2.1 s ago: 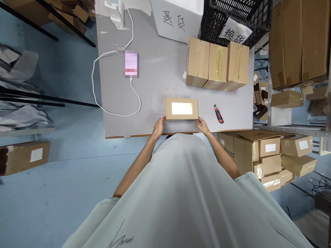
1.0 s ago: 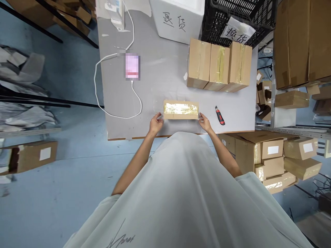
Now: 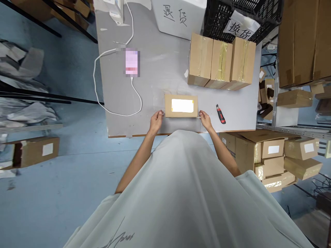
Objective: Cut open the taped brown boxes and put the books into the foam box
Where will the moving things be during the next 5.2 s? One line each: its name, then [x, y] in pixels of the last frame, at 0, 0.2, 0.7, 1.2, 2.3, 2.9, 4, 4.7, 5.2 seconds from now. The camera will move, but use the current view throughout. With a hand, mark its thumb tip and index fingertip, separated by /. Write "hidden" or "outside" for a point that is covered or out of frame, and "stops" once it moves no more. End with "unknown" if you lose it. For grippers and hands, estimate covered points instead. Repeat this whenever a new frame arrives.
left hand: [163, 113]/[164, 111] [166, 118]/[165, 114] [165, 107]/[164, 105] [162, 108]/[162, 106] [166, 108]/[166, 108] [177, 108]/[172, 101] [172, 110]/[171, 106] [163, 108]/[163, 110] [176, 108]/[173, 106]

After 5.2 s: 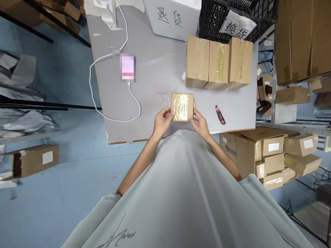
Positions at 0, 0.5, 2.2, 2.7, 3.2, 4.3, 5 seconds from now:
small taped brown box with white label: [182, 107] [182, 110] [178, 117] [178, 117] [182, 115] stops
red and black utility knife: [220, 115] [220, 115] [220, 115] [218, 112] [202, 112] [169, 120] [166, 120]
taped brown box with side label: [198, 61] [198, 61] [210, 56] stops
brown box with yellow tape: [219, 63] [219, 63] [233, 59] stops
taped brown box: [241, 62] [241, 62] [256, 58] [252, 55] stops
left hand: [175, 112]/[173, 110] [168, 111]/[168, 111] [203, 68]/[198, 63] [163, 97]/[155, 99] [165, 103]/[168, 107] [170, 125]/[168, 112] [170, 124]/[168, 112]
right hand: [187, 117]/[189, 106] [173, 119]/[179, 109] [249, 75]/[250, 77] [213, 115]/[217, 113] [202, 108]/[202, 111] [169, 121]/[175, 119] [159, 113]/[168, 118]

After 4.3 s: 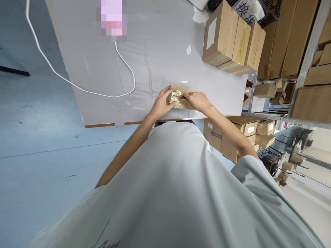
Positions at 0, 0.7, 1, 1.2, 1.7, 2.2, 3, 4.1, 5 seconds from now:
small taped brown box with white label: [180, 98] [182, 97] [182, 98] [185, 100] [173, 101] [196, 93] [202, 92] [201, 95] [198, 91]
red and black utility knife: [185, 97] [182, 97] [191, 95] [217, 100] [210, 101] [223, 85] [208, 96] [205, 99] [229, 101]
left hand: [178, 104]/[175, 90] [179, 104]/[174, 90] [181, 104]/[175, 91] [182, 103]/[175, 92] [166, 101]/[157, 92] [191, 96]/[187, 91] [196, 85]/[195, 83] [195, 87]/[194, 86] [216, 99]/[216, 92]
right hand: [181, 99]/[184, 98] [171, 89]/[176, 97] [189, 101]/[189, 101] [212, 100]/[209, 103] [200, 97]/[200, 102] [215, 86]/[215, 91] [203, 99]/[203, 91] [201, 106]/[199, 99] [224, 105]/[221, 96]

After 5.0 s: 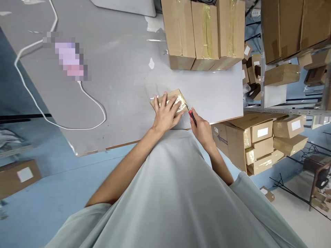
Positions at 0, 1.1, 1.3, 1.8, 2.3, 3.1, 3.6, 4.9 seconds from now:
small taped brown box with white label: [170, 104] [173, 110] [171, 107] [168, 109] [150, 114] [152, 117] [153, 116] [167, 110]
red and black utility knife: [192, 116] [191, 113] [189, 108] [200, 111] [177, 108] [144, 120] hidden [185, 103]
left hand: [183, 113]/[183, 104] [185, 118]/[186, 106] [185, 117]/[185, 105] [179, 119]/[179, 110] [136, 125]/[130, 118] [143, 125]/[136, 112] [143, 125]/[136, 112] [154, 118]/[149, 105]
right hand: [192, 120]/[190, 108] [192, 115]/[191, 109] [192, 116]/[191, 109] [197, 113]/[195, 108] [173, 110]/[173, 109] [141, 124]/[146, 121] unknown

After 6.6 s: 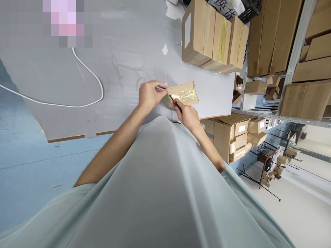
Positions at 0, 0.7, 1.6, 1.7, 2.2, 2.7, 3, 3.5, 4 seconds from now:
small taped brown box with white label: [182, 95] [184, 101] [183, 100] [182, 100] [182, 100] [183, 100] [183, 100] [184, 100] [185, 103]
red and black utility knife: [176, 104] [179, 110] [205, 104] [205, 103] [205, 103] [205, 103] [206, 105] [184, 114] [179, 116]
left hand: [168, 91]/[168, 89] [170, 92]/[170, 92] [174, 106]/[169, 92] [174, 106]/[168, 91] [169, 108]/[168, 96] [172, 108]/[167, 98] [174, 107]/[168, 96] [174, 105]/[169, 94] [174, 108]/[170, 95]
right hand: [178, 109]/[175, 101] [180, 114]/[176, 111] [195, 104]/[195, 106] [195, 105]/[194, 106] [195, 104]/[194, 105] [194, 105]/[194, 106] [197, 108]/[196, 102] [182, 119]/[180, 110] [174, 123]/[176, 114]

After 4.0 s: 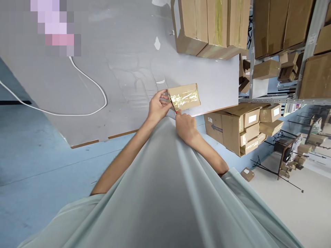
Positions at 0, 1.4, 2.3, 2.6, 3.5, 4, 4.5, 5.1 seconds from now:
small taped brown box with white label: [184, 98] [184, 96] [185, 97] [186, 98] [161, 104] [166, 94] stops
red and black utility knife: [176, 112] hidden [205, 103] [206, 106] [203, 91] [205, 93] stops
left hand: [173, 104]/[168, 90] [194, 102]/[194, 95] [193, 99]/[194, 95] [193, 100]/[194, 95] [139, 106]/[137, 100] [150, 96]/[146, 99] [154, 100]/[148, 100] [168, 104]/[166, 95]

